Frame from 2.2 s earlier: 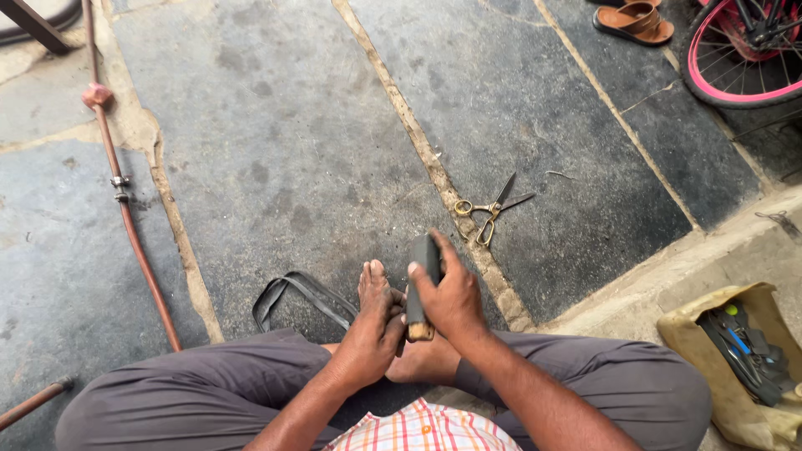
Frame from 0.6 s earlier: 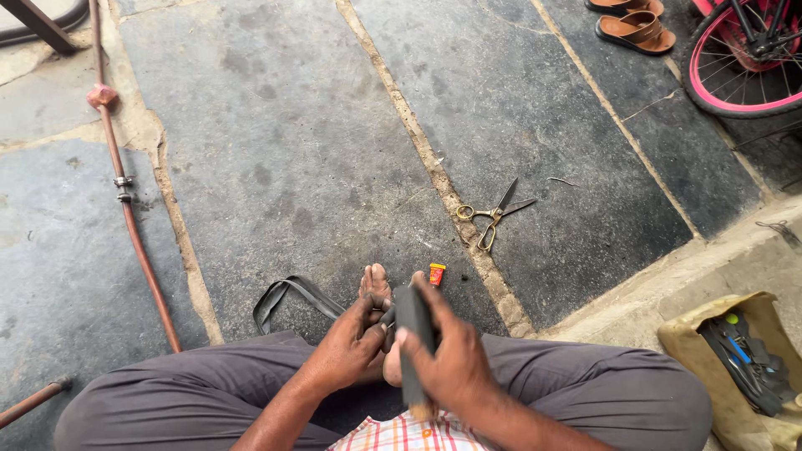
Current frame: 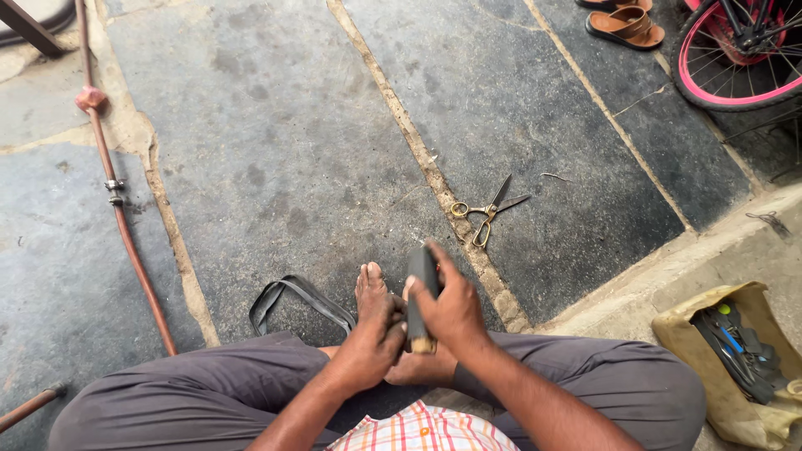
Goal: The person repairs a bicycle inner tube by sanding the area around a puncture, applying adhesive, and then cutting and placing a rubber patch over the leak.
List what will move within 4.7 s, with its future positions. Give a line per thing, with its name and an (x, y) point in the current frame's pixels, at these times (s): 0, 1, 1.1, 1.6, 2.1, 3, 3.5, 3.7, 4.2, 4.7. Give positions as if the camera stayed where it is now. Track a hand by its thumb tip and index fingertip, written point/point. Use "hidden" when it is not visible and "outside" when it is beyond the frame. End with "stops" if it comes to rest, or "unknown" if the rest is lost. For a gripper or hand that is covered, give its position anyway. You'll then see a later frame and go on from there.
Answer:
sandpaper-wrapped wooden block: (421, 298) (440, 271) (438, 289) (428, 332) (437, 305) (427, 299) (424, 330) (417, 326) (428, 296) (439, 278)
left hand: (404, 316)/(404, 303) (411, 322)/(415, 313) (398, 319)/(403, 311) (393, 323)/(402, 313) (377, 312)/(380, 294) (399, 323)/(405, 325) (387, 318)/(388, 303) (401, 326)/(403, 316) (406, 325)/(407, 305) (416, 331)/(419, 317)
right hand: (410, 279)/(435, 237) (430, 254)/(458, 219) (430, 276)/(457, 234) (422, 308)/(445, 258) (442, 287)/(448, 251) (410, 313)/(416, 286) (412, 319)/(436, 263) (410, 309)/(429, 261) (423, 280)/(441, 241) (434, 261)/(458, 225)

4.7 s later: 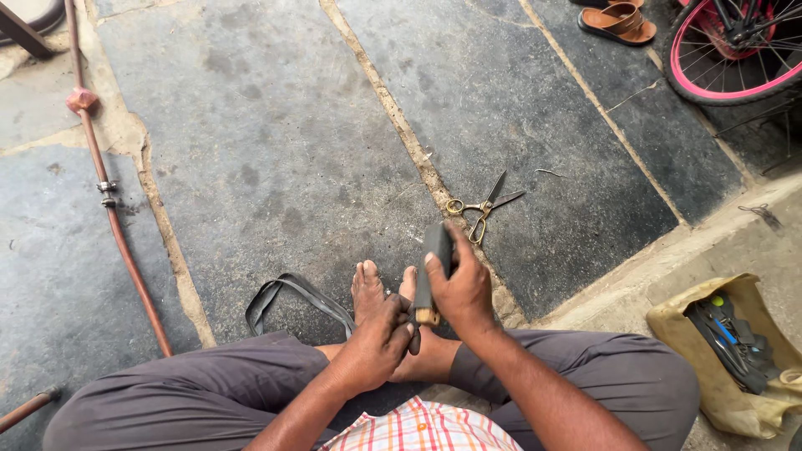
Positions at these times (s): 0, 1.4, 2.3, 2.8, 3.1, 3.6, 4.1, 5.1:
sandpaper-wrapped wooden block: (432, 272) (423, 314) (410, 347) (409, 329) (420, 316) (414, 347) (416, 277) (397, 284)
left hand: (410, 326)/(413, 311) (380, 319)/(390, 298) (383, 312)/(391, 301) (388, 316)/(396, 296) (382, 316)/(387, 301) (383, 317)/(392, 304) (274, 289)/(273, 281) (370, 311)/(375, 301)
right hand: (427, 255)/(449, 217) (422, 300)/(438, 255) (400, 336)/(415, 274) (401, 321)/(413, 264) (419, 296)/(439, 245) (411, 324)/(426, 267) (417, 288)/(419, 254) (387, 306)/(387, 293)

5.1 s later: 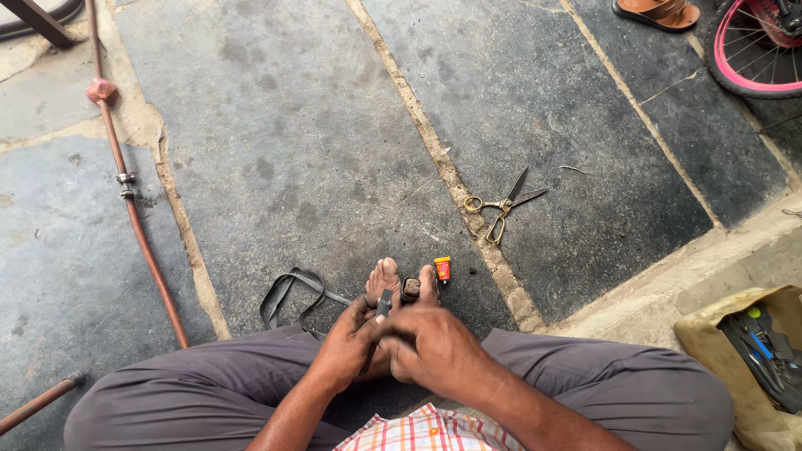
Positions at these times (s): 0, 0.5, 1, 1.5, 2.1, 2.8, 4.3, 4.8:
red and yellow glue tube: (442, 269) (442, 269) (442, 269) (442, 269) (442, 269) (439, 268) (420, 284) (426, 276)
left hand: (382, 316)/(387, 305) (397, 324)/(402, 320) (401, 325)/(407, 324) (393, 321)/(397, 315) (396, 323)/(401, 316) (401, 310)/(403, 307) (410, 299)/(406, 289) (406, 301)/(404, 290)
right hand: (399, 313)/(400, 299) (406, 317)/(407, 309) (408, 314)/(412, 310) (428, 295)/(439, 295) (425, 303)/(417, 290) (438, 278)/(445, 249) (417, 287)/(421, 274) (420, 280)/(428, 269)

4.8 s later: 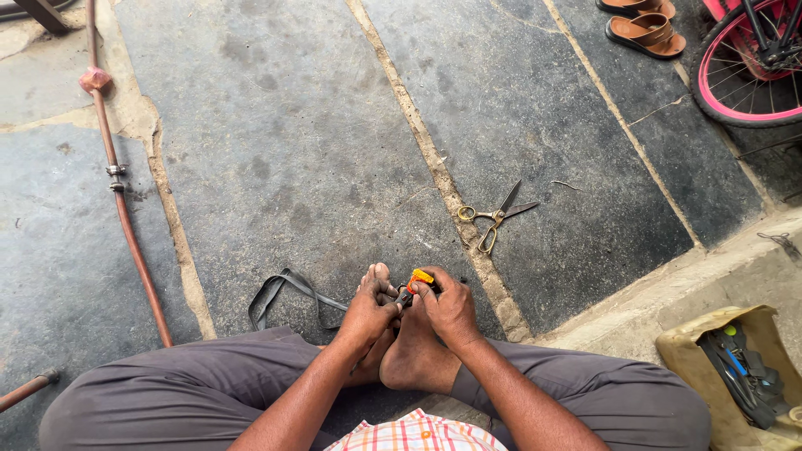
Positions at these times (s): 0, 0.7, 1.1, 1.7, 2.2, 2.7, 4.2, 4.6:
red and yellow glue tube: (419, 281) (413, 326) (375, 290) (392, 295) (396, 300) (401, 299) (495, 281) (495, 281)
small black glue cap: (464, 279) (464, 279) (462, 283) (428, 279) (408, 299) (413, 301) (482, 284) (482, 284)
left hand: (398, 306)/(396, 294) (397, 313)/(399, 311) (358, 291)/(358, 286) (375, 293)/(377, 290) (383, 296)/(385, 293) (388, 297)/(389, 294) (400, 299)/(398, 297) (402, 300)/(399, 297)
right hand: (413, 285)/(420, 274) (409, 306)/(389, 299) (465, 278)/(469, 270) (426, 286)/(427, 275) (408, 304)/(414, 292) (418, 289)/(422, 308) (431, 313)/(409, 292) (429, 312)/(409, 291)

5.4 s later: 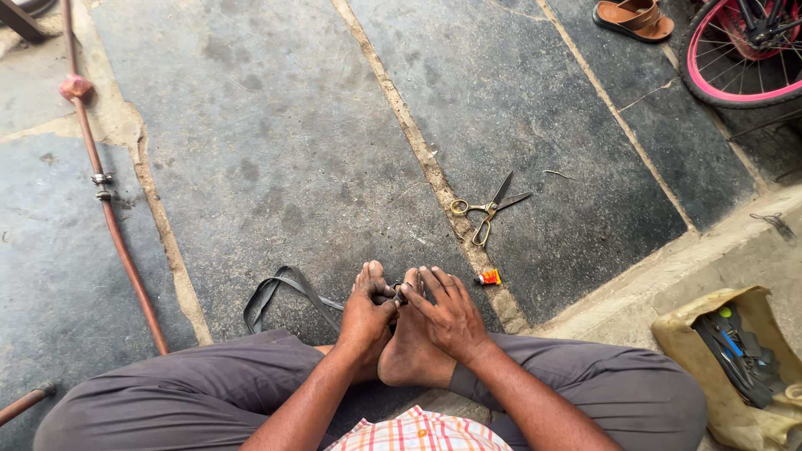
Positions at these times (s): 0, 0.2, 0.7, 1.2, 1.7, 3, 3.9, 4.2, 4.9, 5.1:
left hand: (395, 295)/(385, 283) (393, 305)/(390, 298) (390, 305)/(389, 300) (390, 306)/(389, 301) (390, 306)/(391, 300) (395, 301)/(390, 291) (397, 299)/(393, 293) (393, 305)/(389, 293) (392, 306)/(390, 300) (391, 305)/(390, 300)

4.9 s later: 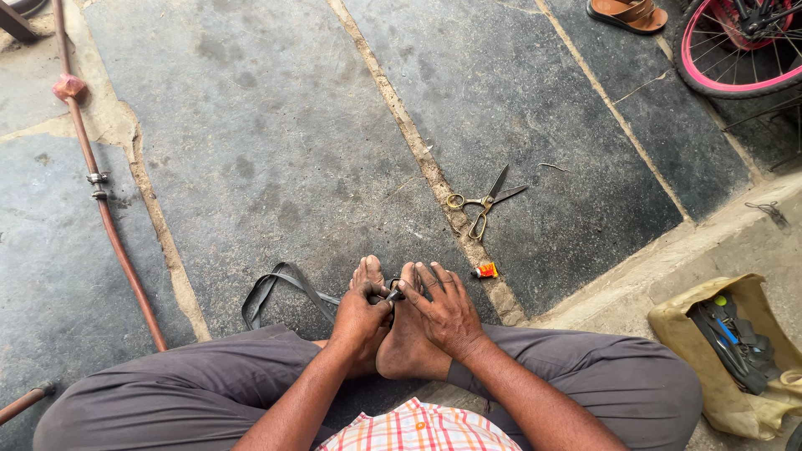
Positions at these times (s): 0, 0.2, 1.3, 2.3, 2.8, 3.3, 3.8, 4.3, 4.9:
sandpaper-wrapped wooden block: (395, 286) (395, 286) hidden (543, 245) (545, 266) (521, 285) (559, 295) stops
black rubber tube strip: (296, 279) (295, 280) (282, 256) (266, 265) (381, 188) (417, 203) (464, 212) (433, 227) (433, 227)
left hand: (389, 304)/(387, 298) (388, 304)/(387, 298) (346, 243)/(338, 240) (245, 192)/(235, 176) (391, 131)/(384, 123) (423, 138)/(415, 131) (466, 163)/(459, 151) (461, 173)/(458, 165) (457, 168)/(451, 157)
right hand: (419, 303)/(401, 282) (421, 305)/(402, 283) (396, 271)/(403, 261) (552, 222)/(566, 203) (567, 250)/(571, 247) (552, 243)/(551, 238) (449, 251)/(448, 199) (427, 265)/(433, 226) (411, 285)/(425, 226)

